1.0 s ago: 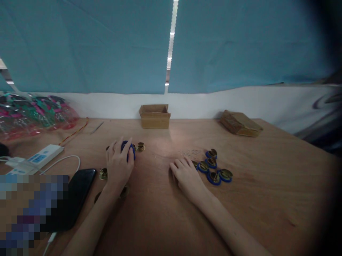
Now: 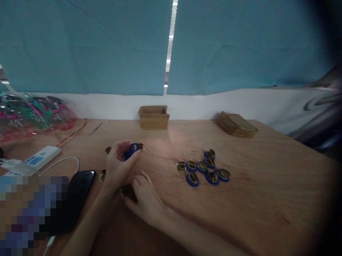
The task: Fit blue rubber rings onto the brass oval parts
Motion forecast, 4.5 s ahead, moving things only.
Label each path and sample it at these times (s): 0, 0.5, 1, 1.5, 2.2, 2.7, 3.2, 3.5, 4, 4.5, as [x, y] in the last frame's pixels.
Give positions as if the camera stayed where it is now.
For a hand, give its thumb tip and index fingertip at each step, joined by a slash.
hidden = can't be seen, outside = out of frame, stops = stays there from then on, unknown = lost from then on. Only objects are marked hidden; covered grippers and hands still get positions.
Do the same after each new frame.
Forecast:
blue rubber ring: [134, 149] [157, 167] [157, 168] [157, 170] [158, 172] [158, 168] [159, 167] [160, 167] [161, 165] [161, 165]
brass oval part: [126, 191] [168, 166] [159, 168] [159, 170] [160, 171] [160, 168] [161, 167] [161, 167] [161, 165] [162, 164]
left hand: [139, 151]/[130, 142] [160, 173]/[158, 161] [160, 173]/[159, 160] [161, 176]/[161, 165] [161, 176]/[161, 165] [161, 175]/[159, 161] [160, 174]/[160, 158] [161, 174]/[161, 157] [162, 173]/[157, 152] [156, 163]/[159, 161]
right hand: [126, 198]/[128, 190] [166, 173]/[164, 165] [162, 177]/[157, 164] [164, 171]/[158, 164] [162, 172]/[156, 166] [164, 168]/[158, 161] [164, 168]/[160, 161] [165, 168]/[161, 160] [166, 165]/[162, 158] [167, 164]/[165, 157]

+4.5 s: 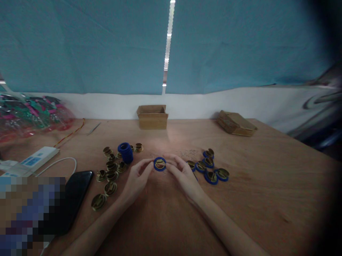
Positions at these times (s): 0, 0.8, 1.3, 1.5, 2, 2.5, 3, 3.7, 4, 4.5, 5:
blue rubber ring: [160, 164] [159, 166] [158, 168] [158, 168] [159, 167] [159, 168] [159, 169] [159, 164] [156, 168] [156, 170] [158, 174]
brass oval part: [160, 164] [159, 167] [158, 169] [158, 168] [159, 166] [159, 167] [159, 169] [162, 170] [156, 169] [156, 170] [158, 174]
left hand: [154, 163]/[158, 161] [155, 165]/[158, 162] [154, 165]/[156, 166] [154, 164]/[155, 167] [156, 164]/[158, 163] [157, 171]/[161, 160] [157, 166]/[162, 166] [159, 169]/[159, 166] [162, 175]/[156, 163] [163, 179]/[158, 163] [165, 182]/[162, 168]
right hand: [165, 163]/[163, 156] [164, 164]/[159, 159] [163, 165]/[158, 162] [164, 166]/[160, 168] [164, 167]/[163, 163] [165, 167]/[161, 163] [166, 170]/[160, 160] [164, 165]/[163, 162] [164, 173]/[160, 165] [184, 149]/[182, 151] [181, 154]/[185, 154]

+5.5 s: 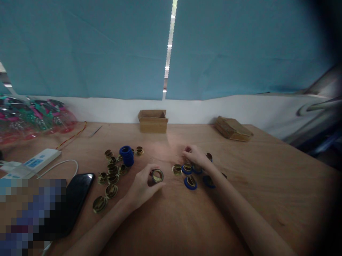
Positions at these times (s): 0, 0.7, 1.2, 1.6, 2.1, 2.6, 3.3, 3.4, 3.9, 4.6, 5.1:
brass oval part: [157, 176] [157, 175] [158, 177] [159, 179] [158, 180] [157, 179] [162, 176] [162, 176] [164, 178] [159, 172] [153, 172]
left hand: [164, 183]/[160, 169] [163, 183]/[159, 169] [161, 184]/[159, 169] [165, 190]/[161, 171] [164, 189]/[161, 170] [163, 188]/[159, 170] [164, 182]/[160, 167] [162, 179]/[159, 167] [163, 180]/[160, 169] [161, 178]/[157, 165] [159, 178]/[154, 165]
right hand: [185, 152]/[185, 155] [168, 174]/[170, 174] [170, 167]/[171, 172] [164, 173]/[164, 179] [163, 175]/[164, 180] [162, 177]/[164, 181] [163, 170]/[165, 177] [163, 169]/[166, 177] [163, 172]/[169, 179] [164, 172]/[165, 174] [161, 176]/[159, 179]

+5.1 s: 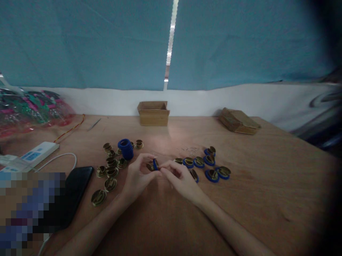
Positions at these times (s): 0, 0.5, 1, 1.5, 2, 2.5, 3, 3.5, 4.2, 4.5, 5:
blue rubber ring: [156, 165] [160, 169] [159, 169] [156, 175] [160, 173] [167, 179] [177, 175] hidden hidden hidden hidden
brass oval part: [153, 166] [156, 169] [158, 169] [157, 175] [161, 173] [168, 178] [177, 173] hidden hidden hidden hidden
left hand: [160, 172]/[154, 158] [162, 177]/[161, 161] [164, 176]/[161, 163] [162, 179]/[161, 171] [164, 179]/[162, 169] [170, 189]/[170, 176] [166, 184]/[170, 180] [150, 163]/[155, 158] [129, 145]/[126, 138] [128, 143]/[124, 137] [135, 145]/[127, 138]
right hand: [161, 169]/[160, 173] [161, 166]/[163, 172] [165, 162]/[165, 169] [163, 173]/[163, 175] [167, 171]/[169, 175] [173, 174]/[176, 178] [175, 172]/[172, 171] [175, 170]/[173, 172] [171, 171]/[172, 175] [170, 172]/[171, 176] [153, 153]/[151, 149]

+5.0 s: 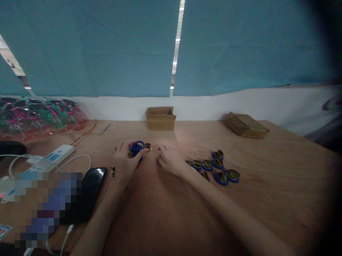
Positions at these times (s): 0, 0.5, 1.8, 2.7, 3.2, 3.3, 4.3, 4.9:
blue rubber ring: [138, 146] [145, 149] [168, 168] [171, 164] [170, 166] stops
brass oval part: [148, 147] [152, 144] [169, 167] [172, 164] [171, 167] [170, 167] [173, 166] [173, 166]
left hand: [145, 148]/[137, 141] [148, 151]/[146, 144] [168, 177]/[166, 160] [166, 166]/[168, 159] [164, 166]/[168, 161] [165, 166]/[168, 161] [168, 169]/[166, 164] [167, 171]/[160, 170]
right hand: [160, 157]/[159, 153] [149, 146]/[149, 146] [175, 173]/[172, 164] [177, 166]/[175, 160] [177, 166]/[170, 162] [177, 167]/[170, 162] [178, 162]/[177, 158] [177, 170]/[176, 158]

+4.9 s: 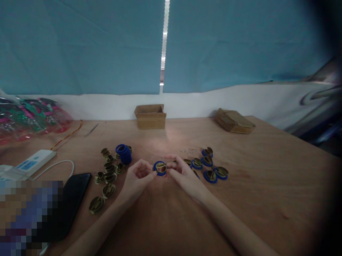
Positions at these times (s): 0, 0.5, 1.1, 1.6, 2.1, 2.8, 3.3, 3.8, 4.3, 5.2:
blue rubber ring: [160, 168] [158, 167] [157, 169] [156, 169] [163, 175] [163, 175] [163, 175] [163, 175] [164, 176] [161, 172]
left hand: [157, 172]/[150, 171] [152, 164]/[152, 156] [159, 173]/[159, 164] [161, 176]/[157, 165] [167, 183]/[165, 172] [167, 182]/[165, 173] [168, 183]/[165, 173] [167, 183]/[165, 173] [168, 183]/[165, 172] [162, 180]/[164, 163]
right hand: [167, 171]/[166, 158] [166, 170]/[162, 162] [167, 170]/[157, 167] [194, 150]/[190, 147] [190, 151]/[190, 148] [183, 145]/[185, 148] [188, 140]/[188, 144] [189, 146]/[187, 148] [192, 143]/[191, 147] [167, 165]/[171, 173]

